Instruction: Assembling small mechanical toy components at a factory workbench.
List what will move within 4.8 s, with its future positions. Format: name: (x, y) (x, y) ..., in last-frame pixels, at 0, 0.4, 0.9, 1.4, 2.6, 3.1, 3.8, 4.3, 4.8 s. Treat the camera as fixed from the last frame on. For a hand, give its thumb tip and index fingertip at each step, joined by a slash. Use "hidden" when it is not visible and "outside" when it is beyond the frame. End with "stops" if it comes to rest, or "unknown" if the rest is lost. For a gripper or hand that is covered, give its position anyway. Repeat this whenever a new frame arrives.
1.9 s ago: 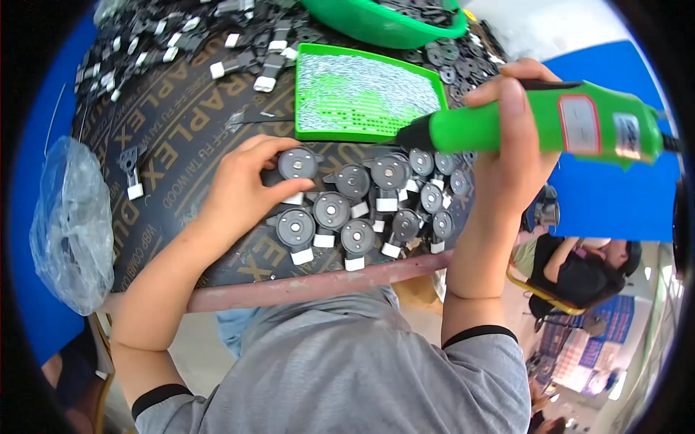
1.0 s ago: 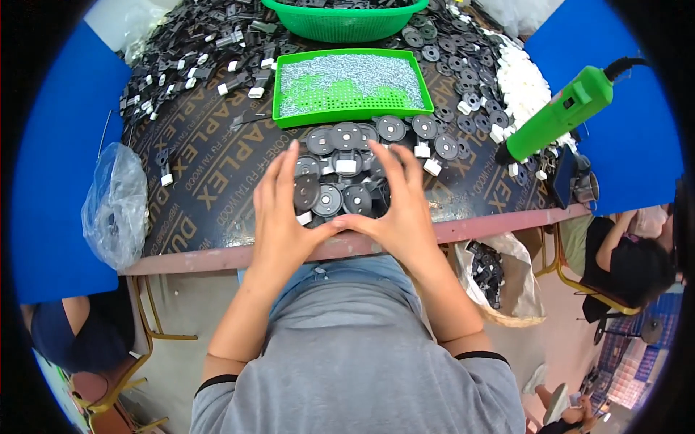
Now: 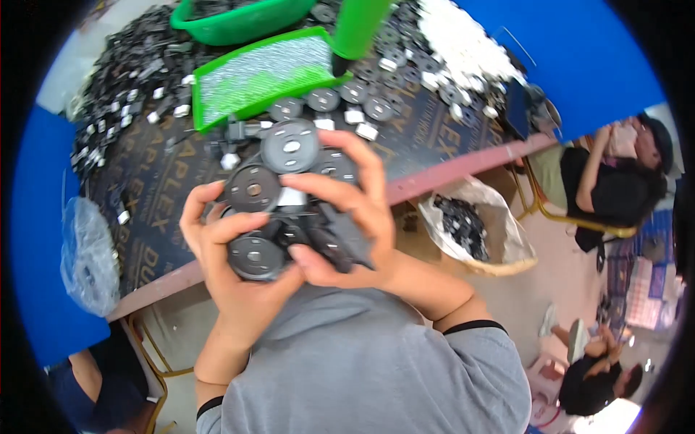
bunch of black wheel assemblies: (293, 201) (483, 226) hidden hidden hidden hidden hidden hidden hidden
bunch of black wheel assemblies: (324, 106) (324, 106) (324, 106) (284, 136) (509, 210) (456, 226) hidden hidden hidden
left hand: (298, 247)/(260, 210) (489, 235)/(471, 190) (310, 170)/(285, 125) (280, 175)/(235, 123) (494, 237)/(501, 196) (393, 292)/(404, 248) (112, 127)/(91, 115) (118, 139)/(97, 123) (98, 170)/(90, 145)
right hand: (299, 248)/(290, 181) (498, 216)/(488, 210) (355, 190)/(369, 151) (296, 149)/(323, 97) (511, 219)/(526, 202) (455, 224)/(456, 204) (218, 189)/(220, 180) (231, 207)/(227, 198) (232, 205)/(227, 195)

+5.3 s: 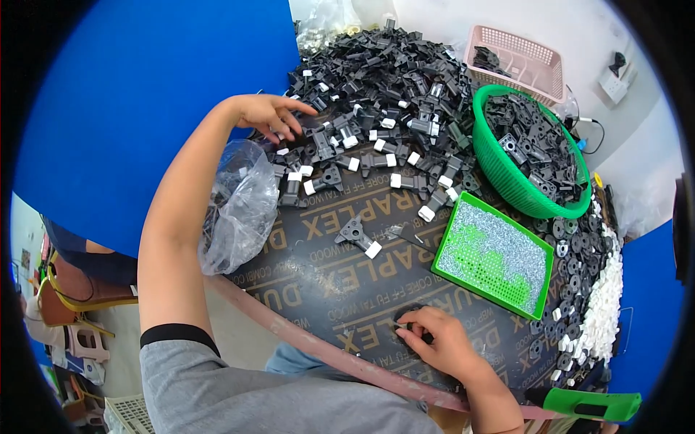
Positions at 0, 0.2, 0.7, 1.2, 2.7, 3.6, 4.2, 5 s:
black bracket with white tip: hidden hidden hidden hidden hidden (374, 331) (412, 364) (422, 358)
left hand: (284, 135)/(312, 115) (280, 142)/(293, 114) (291, 152)/(286, 135) (298, 163)/(298, 146) (407, 212)/(418, 186) (413, 178)/(412, 159) (457, 192)/(456, 175) (435, 196)/(439, 169)
right hand: (401, 335)/(403, 324) (403, 334)/(403, 323) (403, 335)/(403, 323) (401, 334)/(403, 323) (425, 305)/(428, 300) (435, 298)/(445, 283) (397, 339)/(402, 314) (409, 340)/(416, 330)

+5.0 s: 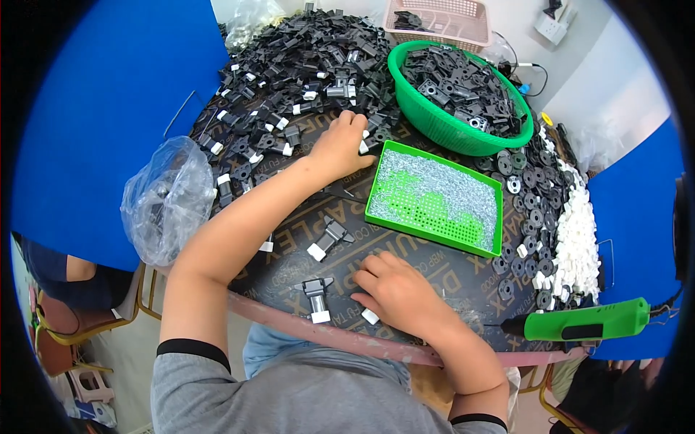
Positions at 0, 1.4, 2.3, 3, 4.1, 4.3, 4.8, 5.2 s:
black bracket with white tip: hidden hidden hidden hidden (282, 66) (285, 70) (277, 257) (269, 264)
black bracket with white tip: hidden hidden (324, 112) (349, 304) stops
black bracket with white tip: (375, 312) (389, 325) stops
black bracket with white tip: hidden (397, 279) (416, 296) (418, 278) hidden hidden hidden hidden
left hand: (367, 155)/(366, 128) (343, 184)/(348, 166) (321, 130)/(311, 109) (301, 99)/(313, 85) (285, 70)/(288, 59) (285, 73)/(289, 63) (282, 262)/(274, 246) (271, 259)/(258, 245)
right hand: (360, 297)/(365, 285) (397, 268)/(396, 257) (399, 254)/(413, 229) (437, 272)/(436, 266) (396, 291)/(379, 260) (408, 280)/(383, 258) (402, 289)/(391, 266) (386, 287)/(375, 250)

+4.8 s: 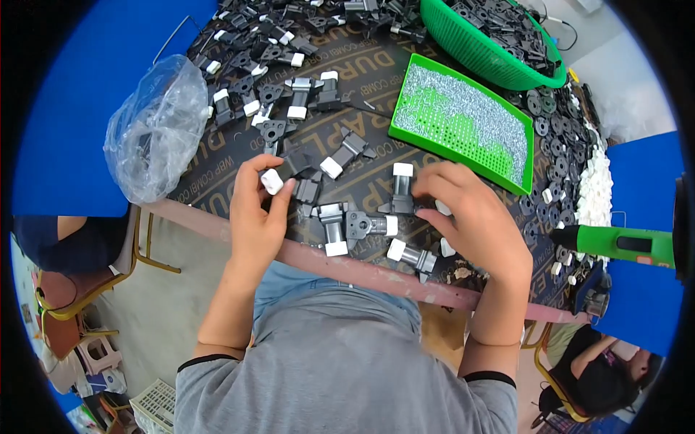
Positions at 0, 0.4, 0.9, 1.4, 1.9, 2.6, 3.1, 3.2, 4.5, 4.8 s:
black bracket with white tip: (285, 174) (275, 183) stops
black bracket with white tip: (307, 193) (307, 193) (308, 218) (316, 197) stops
black bracket with white tip: (333, 228) (333, 228) (333, 228) (333, 228) (362, 233) (364, 223) (364, 234) stops
black bracket with white tip: (369, 226) (369, 226) (369, 226) (383, 249) (414, 215) stops
black bracket with white tip: (402, 189) (405, 187) (417, 172) (413, 181) stops
black bracket with white tip: (413, 257) (413, 257) (413, 257) (413, 257) (413, 257) (413, 257) (403, 258) (390, 260) (450, 252) (441, 256)
black bracket with white tip: hidden hidden (456, 244) hidden hidden (484, 244) (489, 258) stops
left hand: (290, 181)/(281, 162) (278, 178)/(262, 162) (306, 236)/(307, 205) (350, 270)/(335, 226) (359, 262)/(368, 232) (359, 208)/(357, 194) (345, 234)/(325, 234) (354, 238)/(331, 234) (340, 116)/(338, 70) (314, 98)/(309, 82)
right hand: (430, 216)/(420, 188) (409, 213)/(401, 169) (425, 189)/(425, 161) (387, 269)/(375, 222) (411, 194)/(437, 178) (475, 252)/(489, 250) (400, 283)/(412, 258) (394, 280)/(395, 252) (436, 268)/(443, 258) (373, 196)/(372, 165)

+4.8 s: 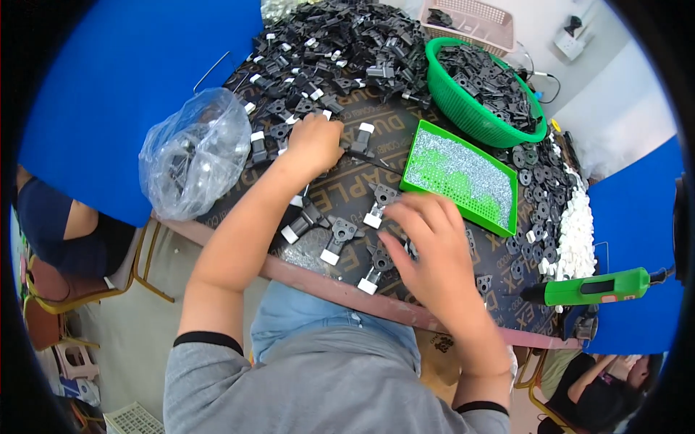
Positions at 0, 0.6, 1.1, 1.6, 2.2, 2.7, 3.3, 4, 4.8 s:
clear plastic bag of parts: (195, 154) (195, 154) (195, 154) (180, 155) (192, 150) stops
black bracket with white tip: (258, 149) (258, 149) (258, 149) (258, 149) (246, 152) (250, 204) (254, 207) stops
black bracket with white tip: hidden (278, 120) (280, 171) (282, 210) stops
black bracket with white tip: (361, 144) (358, 155) (348, 176) stops
black bracket with white tip: (303, 222) (303, 222) (303, 222) (303, 222) (303, 222) (303, 222) (304, 225) (306, 237) (305, 239)
black bracket with white tip: (418, 254) (418, 254) (418, 254) (418, 254) (418, 254) (418, 254) (418, 254) (431, 251) (447, 244)
black bracket with white tip: hidden hidden hidden hidden (443, 282) (440, 295) (452, 287) (464, 288) (464, 288)
left hand: (337, 151)/(333, 135) (285, 106)/(300, 90) (272, 202)/(285, 179) (224, 155)/(222, 134) (238, 173)/(234, 164) (239, 210)/(236, 202) (294, 240)/(294, 221) (290, 248)/(289, 242) (415, 287)/(424, 238)
right hand: (392, 236)/(394, 211) (369, 156)/(374, 138) (288, 148)/(283, 131) (262, 136)/(259, 117) (462, 284)/(467, 260) (444, 278)/(440, 262) (456, 278)/(462, 268) (434, 246)/(448, 228) (476, 246)/(480, 228)

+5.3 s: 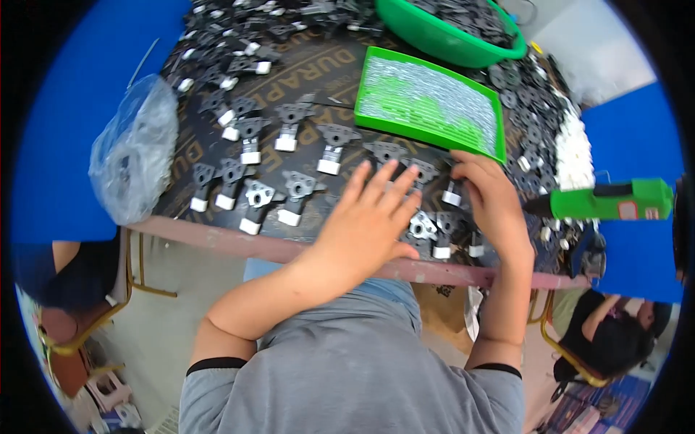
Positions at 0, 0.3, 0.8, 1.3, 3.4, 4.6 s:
clear plastic bag of parts: (134, 150) (134, 150) (134, 150) (134, 150) (137, 152) (234, 161)
black bracket with white tip: (476, 241) (476, 241) (464, 224) (469, 231) (466, 237) (478, 231)
left hand: (413, 252)/(420, 196) (403, 279)/(421, 241) (405, 265)/(417, 238) (226, 102)/(200, 97) (110, 143)/(116, 136) (438, 257)/(449, 264)
right hand: (473, 185)/(464, 172) (462, 248)/(470, 218) (462, 231)/(471, 216) (475, 236)/(478, 229) (469, 251)/(475, 243) (438, 283)/(454, 257)

